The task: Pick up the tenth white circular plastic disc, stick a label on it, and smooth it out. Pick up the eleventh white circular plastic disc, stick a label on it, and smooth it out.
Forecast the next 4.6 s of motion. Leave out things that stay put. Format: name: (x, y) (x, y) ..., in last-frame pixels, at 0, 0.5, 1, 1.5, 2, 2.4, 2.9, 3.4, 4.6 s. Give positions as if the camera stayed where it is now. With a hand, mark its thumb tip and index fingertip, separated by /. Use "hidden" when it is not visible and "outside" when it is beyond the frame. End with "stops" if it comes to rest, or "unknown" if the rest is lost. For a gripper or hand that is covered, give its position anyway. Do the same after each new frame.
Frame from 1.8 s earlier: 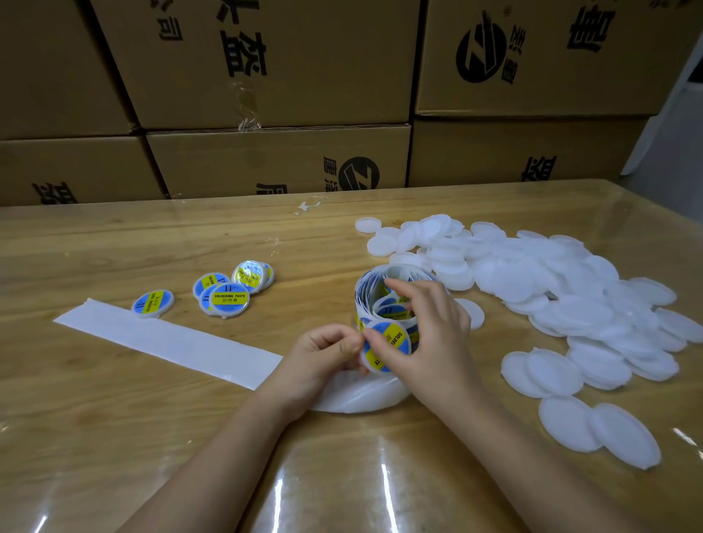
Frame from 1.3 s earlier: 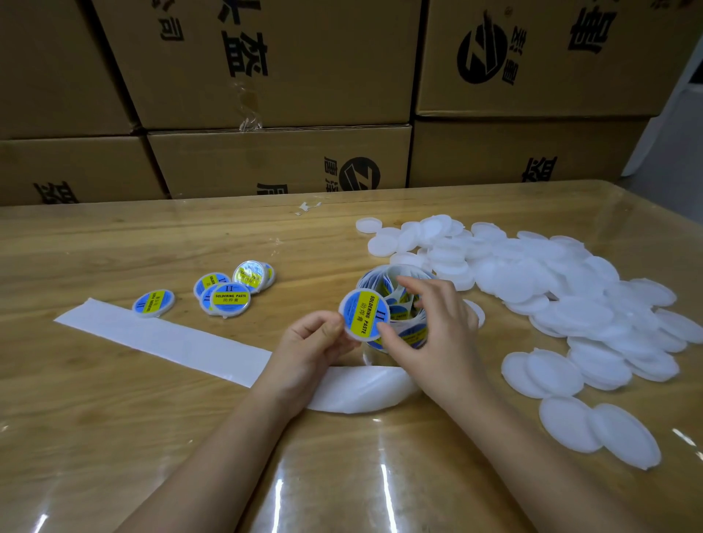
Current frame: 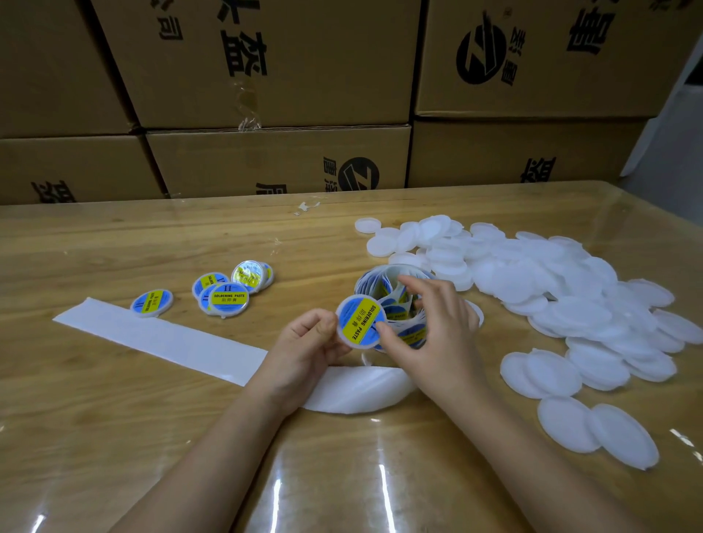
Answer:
white plastic disc with label: (360, 321) (378, 339) (362, 329) (363, 326) (354, 343) (368, 332) (245, 306) stops
white plastic disc: (476, 314) (476, 314) (476, 314) (476, 314) (476, 314) (476, 314) (476, 314) (476, 314) (370, 334)
left hand: (342, 324)/(342, 333) (359, 333)/(354, 349) (345, 323)/(347, 336) (356, 323)/(361, 314) (346, 316)/(366, 332) (366, 342)/(361, 307) (238, 301)/(229, 293) (290, 295)/(294, 285) (356, 325)/(353, 346)
right hand: (379, 324)/(395, 281) (358, 337)/(376, 286) (379, 323)/(392, 279) (373, 323)/(371, 304) (347, 351)/(352, 308) (390, 314)/(377, 306) (458, 294)/(451, 283) (490, 310)/(481, 281) (372, 336)/(372, 294)

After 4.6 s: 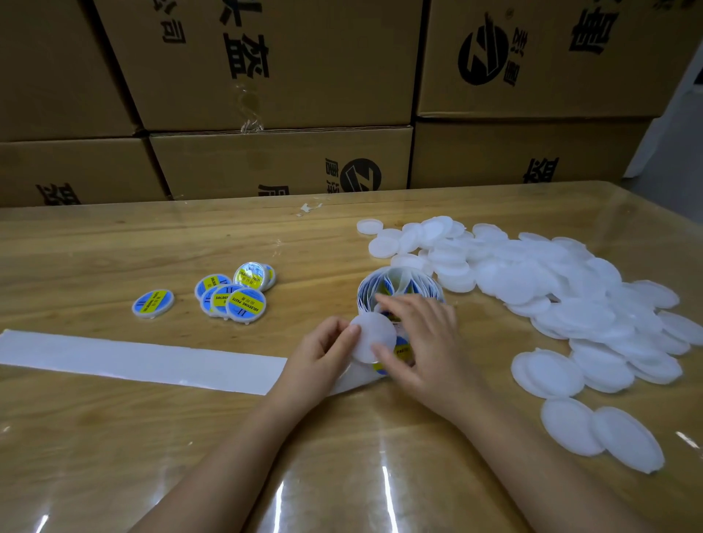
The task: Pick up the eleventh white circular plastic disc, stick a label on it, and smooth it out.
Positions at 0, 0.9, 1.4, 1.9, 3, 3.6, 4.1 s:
white plastic disc: (371, 336) (351, 317) (341, 309) (349, 319) (357, 322) (354, 322) (351, 320)
label roll with white backing strip: (399, 295) (407, 302) (409, 310) (418, 312) stops
round blue and yellow label: (395, 354) (358, 345) (356, 362) (353, 376) (342, 395) (342, 397) (345, 392)
round blue and yellow label: hidden (392, 340) (396, 361) hidden hidden hidden hidden
left hand: (357, 327)/(355, 348) (340, 313)/(335, 329) (333, 306)/(326, 324) (338, 313)/(340, 332) (357, 327)/(349, 338) (354, 324)/(345, 336) (346, 315)/(341, 335)
right hand: (374, 337)/(374, 295) (402, 339)/(383, 319) (395, 343)/(387, 330) (360, 352)/(353, 352) (352, 360)/(342, 369) (344, 373)/(332, 372) (352, 362)/(342, 367)

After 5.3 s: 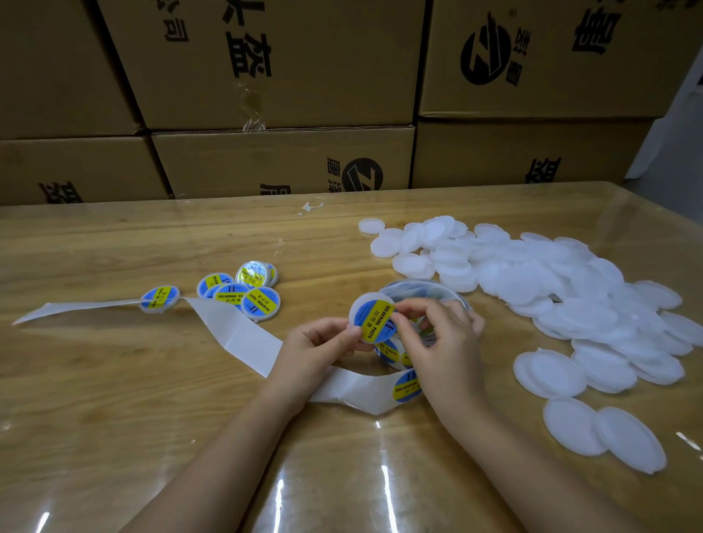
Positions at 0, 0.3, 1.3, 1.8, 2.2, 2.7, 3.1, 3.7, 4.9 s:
white plastic disc: (371, 316) (371, 316) (374, 321) (373, 321) (355, 314) (364, 337) (357, 324) (364, 350) (365, 339)
round blue and yellow label: (377, 321) (376, 321) (379, 325) (378, 323) (355, 314) (364, 337) (357, 324) (364, 350) (365, 339)
left hand: (360, 327)/(374, 327) (360, 328)/(372, 330) (368, 336)/(377, 338) (366, 334)/(372, 343) (336, 323)/(345, 335) (348, 321)/(369, 332) (338, 314)/(362, 323) (350, 320)/(372, 335) (347, 315)/(368, 328)
right hand: (391, 313)/(394, 312) (392, 315)/(394, 312) (395, 314)/(398, 314) (384, 315)/(394, 305) (386, 316)/(374, 313) (362, 334)/(353, 311) (350, 353)/(337, 330) (366, 331)/(356, 314) (360, 335)/(354, 318)

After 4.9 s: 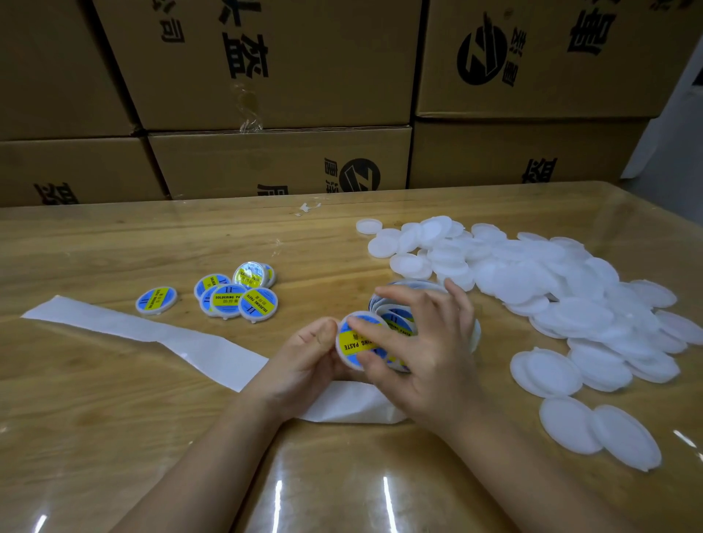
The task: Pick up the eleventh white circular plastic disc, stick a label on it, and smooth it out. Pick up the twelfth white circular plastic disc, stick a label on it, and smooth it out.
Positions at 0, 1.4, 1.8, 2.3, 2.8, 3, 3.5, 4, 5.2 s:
white plastic disc: (362, 340) (365, 334) (362, 327) (369, 327) (360, 335) (360, 336) (236, 303) (244, 309) (250, 320)
round blue and yellow label: (362, 340) (365, 334) (362, 327) (369, 327) (360, 335) (360, 336) (236, 303) (244, 309) (250, 319)
round blue and yellow label: (409, 392) (409, 392) (409, 392) (409, 392) (409, 392) (409, 392) (409, 392) (409, 392) (407, 358)
left hand: (344, 315)/(365, 329) (367, 343)/(374, 318) (345, 322)/(346, 306) (354, 330)/(364, 308) (345, 319)/(361, 311) (346, 317)/(358, 313) (225, 306)/(217, 291) (250, 319)/(247, 311) (363, 356)/(386, 348)
right hand: (357, 335)/(351, 318) (380, 314)/(378, 301) (358, 342)/(365, 298) (386, 311)/(378, 299) (371, 327)/(365, 305) (377, 322)/(372, 311) (404, 308)/(388, 307) (455, 291)/(426, 287) (497, 306)/(492, 300)

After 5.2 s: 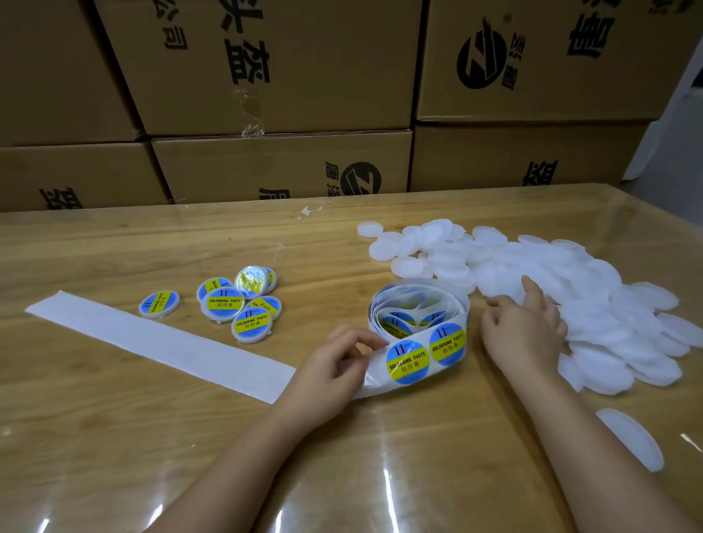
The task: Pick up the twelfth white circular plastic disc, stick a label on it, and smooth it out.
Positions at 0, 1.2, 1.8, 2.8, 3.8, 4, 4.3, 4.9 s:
white plastic disc: (512, 286) (451, 284) (373, 348) (350, 336) (357, 336) (358, 335) (357, 335) (348, 304)
round blue and yellow label: (408, 362) (407, 370) (400, 378) (364, 381) (362, 395) (361, 394) (369, 392) (396, 312)
left hand: (364, 360)/(387, 351) (373, 356)/(391, 361) (365, 332)/(369, 349) (349, 324)/(333, 349) (365, 342)/(341, 350) (365, 341)/(342, 348) (362, 337)/(340, 348) (351, 323)/(360, 323)
right hand: (498, 309)/(493, 303) (465, 281)/(461, 268) (417, 308)/(411, 314) (371, 359)/(369, 364) (365, 374)/(356, 380) (364, 370)/(357, 378) (367, 363)/(358, 367) (412, 303)/(410, 300)

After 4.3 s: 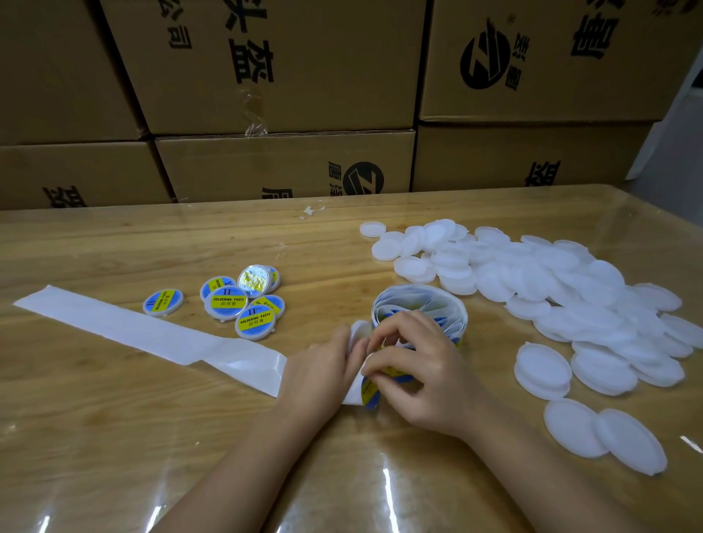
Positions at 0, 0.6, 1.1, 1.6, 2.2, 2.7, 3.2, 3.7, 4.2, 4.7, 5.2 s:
white plastic disc: (360, 334) (352, 303) (377, 327) (380, 329) (382, 331) (379, 327) (374, 326) (390, 344) (373, 337) (389, 340) (368, 328)
round blue and yellow label: (372, 390) (400, 311) (387, 327) (386, 331) (386, 333) (383, 329) (374, 326) (390, 344) (373, 337) (389, 340) (368, 328)
left hand: (366, 336)/(343, 347) (355, 322)/(364, 322) (378, 349)/(385, 355) (378, 350)/(386, 357) (384, 349)/(389, 362) (380, 344)/(387, 353) (359, 321)/(380, 339) (381, 327)/(390, 356) (354, 307)/(382, 339) (407, 348)/(401, 342) (353, 311)/(378, 333)
right hand: (371, 362)/(362, 365) (416, 302)/(414, 300) (398, 313)/(399, 312) (397, 316)/(396, 315) (395, 316)/(398, 317) (402, 309)/(406, 295) (385, 324)/(378, 297) (396, 314)/(406, 324) (359, 355)/(364, 304) (397, 308)/(382, 314) (372, 334)/(368, 298)

